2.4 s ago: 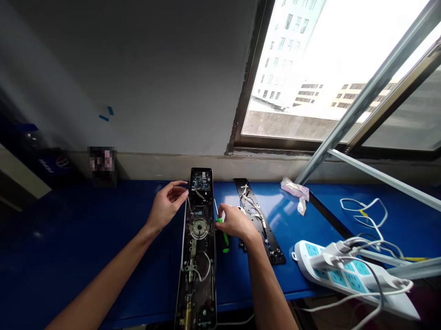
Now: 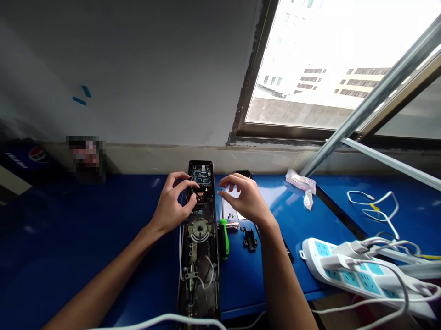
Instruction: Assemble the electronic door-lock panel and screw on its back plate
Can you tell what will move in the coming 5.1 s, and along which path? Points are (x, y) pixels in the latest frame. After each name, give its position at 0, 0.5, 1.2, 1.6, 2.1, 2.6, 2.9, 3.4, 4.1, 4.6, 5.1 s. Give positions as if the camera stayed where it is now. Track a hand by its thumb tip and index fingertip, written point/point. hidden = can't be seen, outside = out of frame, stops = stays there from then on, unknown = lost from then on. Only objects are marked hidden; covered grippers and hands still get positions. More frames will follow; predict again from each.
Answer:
small black plastic bracket: (249, 239) (246, 224) (214, 204) (195, 200) (195, 202) (197, 203) (203, 203) (199, 204) stops
thin white connector cable: (188, 194) (188, 196) (187, 197) (185, 203) (181, 209) (185, 198) (184, 197) (183, 196) (179, 195) (191, 192) (193, 194)
left hand: (196, 192)/(198, 187) (221, 197)/(225, 192) (183, 190)/(190, 184) (184, 192)/(195, 186) (185, 189)/(191, 189) (185, 186)/(187, 186) (198, 186)/(204, 187) (178, 190)/(182, 180) (180, 188)/(179, 180) (192, 191)/(190, 171) (192, 193)/(190, 171)
right hand: (220, 192)/(219, 189) (245, 224)/(247, 218) (212, 196)/(221, 192) (199, 196)/(200, 191) (198, 198)/(202, 194) (197, 203)/(202, 199) (203, 210)/(215, 203) (200, 191)/(208, 189) (202, 191)/(193, 186) (198, 187)/(197, 185) (200, 183)/(196, 187)

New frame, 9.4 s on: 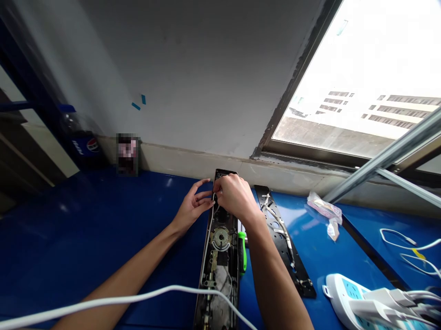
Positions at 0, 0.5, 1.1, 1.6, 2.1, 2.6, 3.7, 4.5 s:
left hand: (216, 200)/(209, 180) (217, 200)/(209, 180) (216, 200)/(208, 180) (216, 200)/(208, 179) (217, 200)/(208, 180) (217, 201)/(208, 179) (219, 204)/(208, 176) (218, 211)/(213, 182)
right hand: (221, 193)/(214, 193) (220, 194)/(214, 192) (221, 191)/(213, 191) (219, 192)/(214, 191) (218, 192)/(214, 192) (218, 194)/(214, 194) (221, 196)/(214, 192) (226, 207)/(221, 201)

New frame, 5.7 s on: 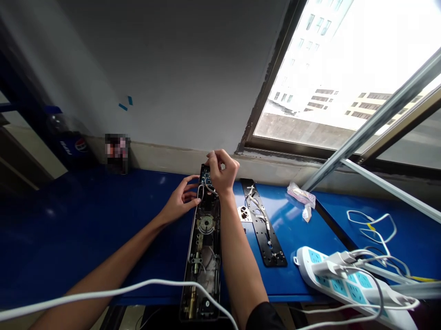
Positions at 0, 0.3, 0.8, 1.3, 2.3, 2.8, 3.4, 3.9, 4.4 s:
left hand: (202, 201)/(199, 179) (203, 202)/(201, 179) (196, 246)/(196, 213) (196, 246)/(198, 210) (204, 187)/(208, 179) (206, 195)/(205, 181) (202, 191)/(201, 181) (202, 191)/(197, 178) (202, 190)/(196, 178)
right hand: (212, 153)/(207, 162) (205, 189)/(202, 193) (208, 236)/(204, 241) (220, 269)/(212, 282) (216, 196)/(214, 196) (215, 188)/(214, 191) (216, 190)/(206, 179) (206, 181)/(202, 180) (207, 183)/(200, 182)

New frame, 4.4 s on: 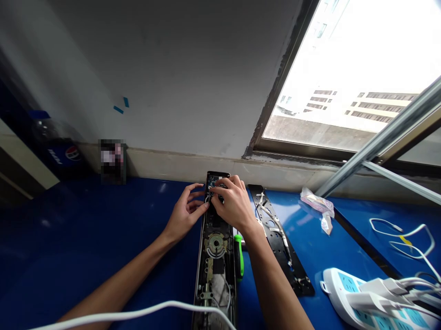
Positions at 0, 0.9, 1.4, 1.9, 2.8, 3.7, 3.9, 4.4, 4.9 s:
left hand: (209, 202)/(202, 187) (211, 202)/(203, 187) (211, 203)/(203, 188) (212, 204)/(203, 188) (217, 211)/(211, 191) stops
right hand: (215, 193)/(207, 192) (216, 196)/(208, 191) (217, 196)/(207, 190) (220, 196)/(210, 185) (226, 200)/(219, 195) (221, 202)/(215, 203) stops

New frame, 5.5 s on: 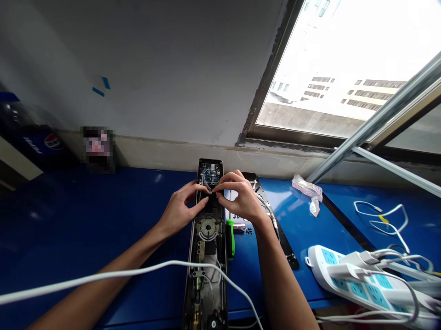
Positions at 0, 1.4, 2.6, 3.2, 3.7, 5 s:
left hand: (209, 198)/(210, 194) (210, 199)/(200, 185) (214, 192)/(218, 188) (208, 183)/(213, 181) (207, 186)/(212, 184) (215, 175)/(218, 170)
right hand: (219, 193)/(211, 194) (229, 226)/(235, 219) (226, 194)/(232, 190) (224, 175)/(235, 176) (221, 214)/(226, 203) (221, 182)/(221, 185)

